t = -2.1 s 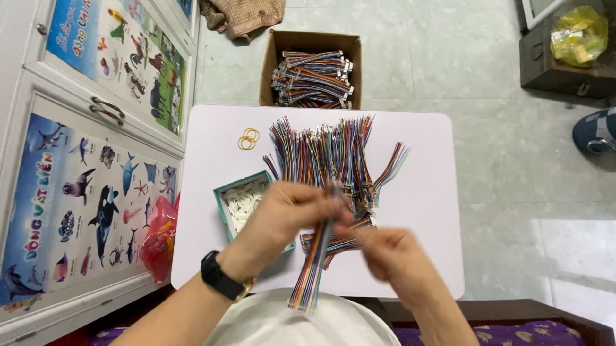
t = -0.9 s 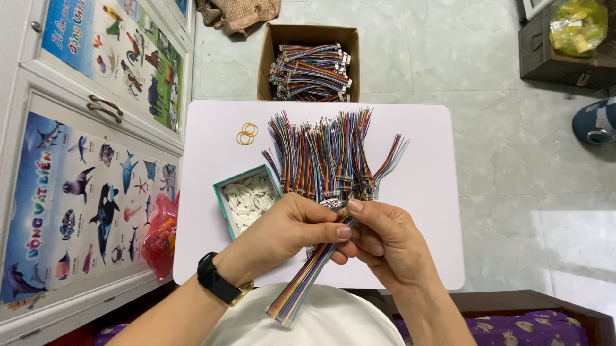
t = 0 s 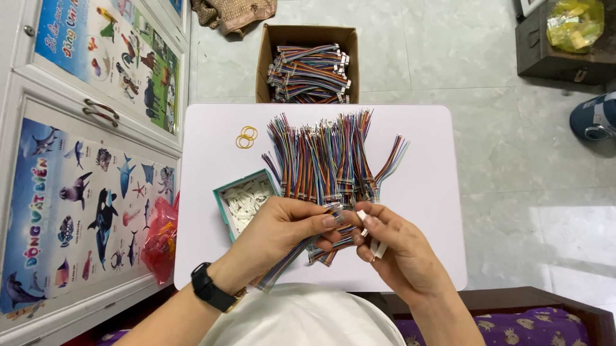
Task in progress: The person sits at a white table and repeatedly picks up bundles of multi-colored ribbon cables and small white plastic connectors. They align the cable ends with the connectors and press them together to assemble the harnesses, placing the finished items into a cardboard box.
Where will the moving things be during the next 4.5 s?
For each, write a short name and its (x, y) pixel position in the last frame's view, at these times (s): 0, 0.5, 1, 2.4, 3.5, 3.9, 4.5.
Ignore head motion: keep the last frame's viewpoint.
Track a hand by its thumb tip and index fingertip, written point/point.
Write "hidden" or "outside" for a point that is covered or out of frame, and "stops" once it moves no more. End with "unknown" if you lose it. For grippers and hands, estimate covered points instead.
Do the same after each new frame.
multi-colored ribbon cable: (298, 250) (294, 269) (287, 266) (292, 266) (339, 251) (340, 242) (349, 240)
small white plastic connector: (363, 217) (350, 246) (353, 254) (352, 251) (348, 247) (351, 240) (386, 228)
left hand: (330, 222)/(340, 221) (341, 261)/(343, 268) (336, 263)/(337, 272) (341, 268)/(333, 273) (335, 257)/(330, 271) (343, 246)/(340, 262) (335, 198)/(331, 186)
right hand: (369, 220)/(359, 205) (356, 250)/(348, 245) (362, 254)/(350, 246) (362, 251)/(356, 246) (351, 258)/(344, 247) (357, 245)/(352, 239) (389, 222)/(394, 222)

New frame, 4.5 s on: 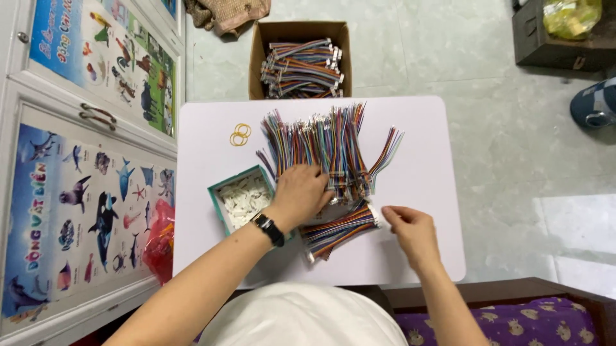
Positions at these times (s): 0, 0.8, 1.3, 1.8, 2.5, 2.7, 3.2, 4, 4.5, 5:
multi-colored ribbon cable: (342, 232) (314, 242) (314, 242) (314, 242) hidden hidden hidden hidden hidden hidden
multi-colored ribbon cable: hidden (325, 164) (312, 163) (303, 173) (306, 254) (306, 258) (298, 240) (286, 260) (280, 258) (279, 257)
small white plastic connector: hidden hidden hidden hidden hidden hidden hidden (330, 230) (343, 239) (343, 242)
left hand: (327, 191)/(322, 179) (320, 192)/(331, 198) (327, 209)/(313, 224) (319, 205)/(323, 212) (332, 212)/(331, 224) (333, 218)/(332, 227) (327, 201)/(335, 212) (323, 243)/(332, 248) (323, 253)/(325, 262) (323, 251)/(325, 261)
right hand: (381, 212)/(386, 212) (324, 215)/(322, 213) (327, 217)/(323, 223) (325, 232)/(323, 236) (344, 189)/(335, 195) (341, 189)/(328, 198) (345, 186)/(330, 192) (338, 241)/(328, 232) (351, 242)/(340, 236) (353, 243)/(340, 238)

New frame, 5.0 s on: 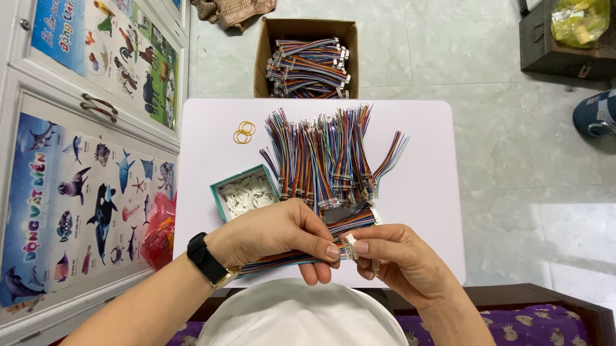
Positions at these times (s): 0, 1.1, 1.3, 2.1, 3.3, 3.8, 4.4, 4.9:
multi-colored ribbon cable: (287, 259) (281, 252) (296, 254) (335, 228) (327, 244) (327, 244) (327, 244) hidden
multi-colored ribbon cable: hidden hidden hidden hidden (315, 173) (325, 178) (326, 172) (319, 233)
small white plastic connector: (351, 246) (343, 235) (353, 234) (349, 223) hidden hidden hidden hidden
left hand: (333, 256)/(334, 265) (337, 251)/(331, 259) (335, 246)/(341, 255) (341, 232)/(333, 248) (313, 225)/(317, 222) (336, 207)/(336, 213) (343, 205)/(348, 210) (343, 193)/(351, 198)
right hand: (362, 247)/(348, 241) (348, 247)/(344, 239) (359, 244)/(354, 234) (353, 230)/(346, 223) (333, 196)/(337, 196) (358, 211)/(350, 226) (346, 228)/(338, 236) (368, 217)/(349, 225)

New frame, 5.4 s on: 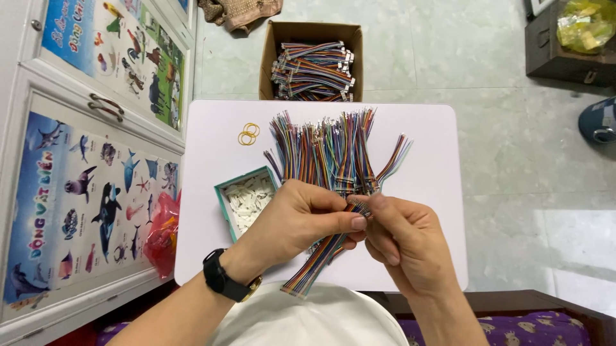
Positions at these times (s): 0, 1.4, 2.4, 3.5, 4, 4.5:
multi-colored ribbon cable: (324, 250) (300, 271) (289, 267) stops
small white plastic connector: hidden (349, 248) (352, 252) (354, 261) (352, 256) (355, 255)
left hand: (358, 223)/(353, 235) (337, 263)/(342, 269) (337, 267)/(336, 274) (334, 266)/(335, 278) (336, 264)/(334, 273) (337, 264)/(336, 273)
right hand: (380, 199)/(356, 210) (359, 259)/(350, 237) (362, 256)/(349, 249) (362, 263)/(347, 254) (362, 256)/(348, 248) (363, 257)/(352, 250)

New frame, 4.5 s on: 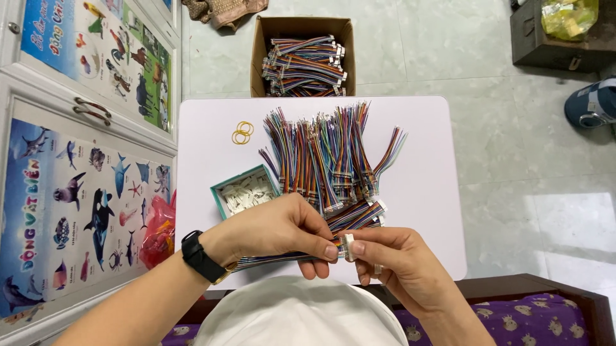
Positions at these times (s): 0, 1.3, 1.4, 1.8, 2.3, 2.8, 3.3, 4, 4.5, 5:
multi-colored ribbon cable: (286, 257) (288, 256) (288, 256) (288, 256) (337, 241) (337, 229) (345, 222) (338, 232) (338, 232) hidden
small white plastic connector: (349, 247) (349, 245) (350, 245) (349, 243) (350, 237) (353, 225) (376, 216) (367, 239) (367, 239) hidden
left hand: (331, 256)/(331, 264) (334, 257)/(327, 265) (334, 258)/(329, 266) (336, 255)/(329, 263) (335, 247)/(332, 262) (332, 236)/(326, 245) (325, 239)/(330, 227) (321, 211)/(325, 206) (318, 197)/(323, 199) (335, 197)/(344, 199)
right hand: (358, 248)/(347, 242) (358, 246)/(345, 239) (357, 250)/(347, 240) (355, 250)/(349, 243) (349, 249)/(345, 242) (355, 234)/(350, 227) (373, 213)/(381, 211) (334, 167)/(347, 166) (337, 165)/(347, 165) (343, 206)/(335, 208)

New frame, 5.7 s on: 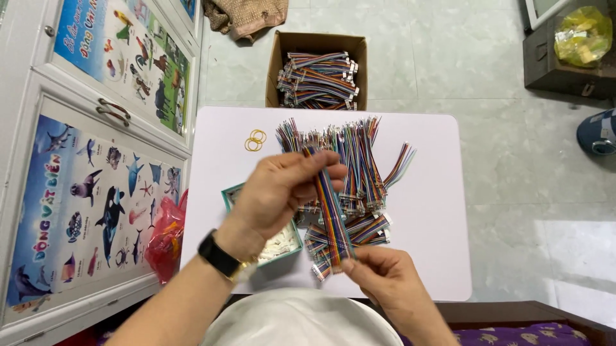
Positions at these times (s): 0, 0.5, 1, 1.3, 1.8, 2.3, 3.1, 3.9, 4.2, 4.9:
multi-colored ribbon cable: (329, 210) (333, 262) (328, 259) (323, 266) (313, 251) (307, 264) (308, 266) (296, 258) stops
small white plastic connector: hidden hidden hidden hidden hidden (369, 230) (355, 234) (361, 241) stops
left hand: (316, 159)/(334, 159) (361, 239)/(365, 245) (358, 231)/(361, 242) (351, 236)/(354, 247) (344, 220)/(354, 223) (339, 248)/(346, 259) (355, 259)/(360, 266) (346, 255)/(344, 266) (343, 258)/(343, 269) (345, 252)/(343, 263)
right hand: (345, 268)/(335, 265) (372, 207)/(355, 216) (364, 205)/(349, 206) (361, 213)/(345, 213) (368, 196)/(359, 224) (369, 238)/(362, 210) (364, 242)/(352, 221) (370, 247)/(359, 240) stops

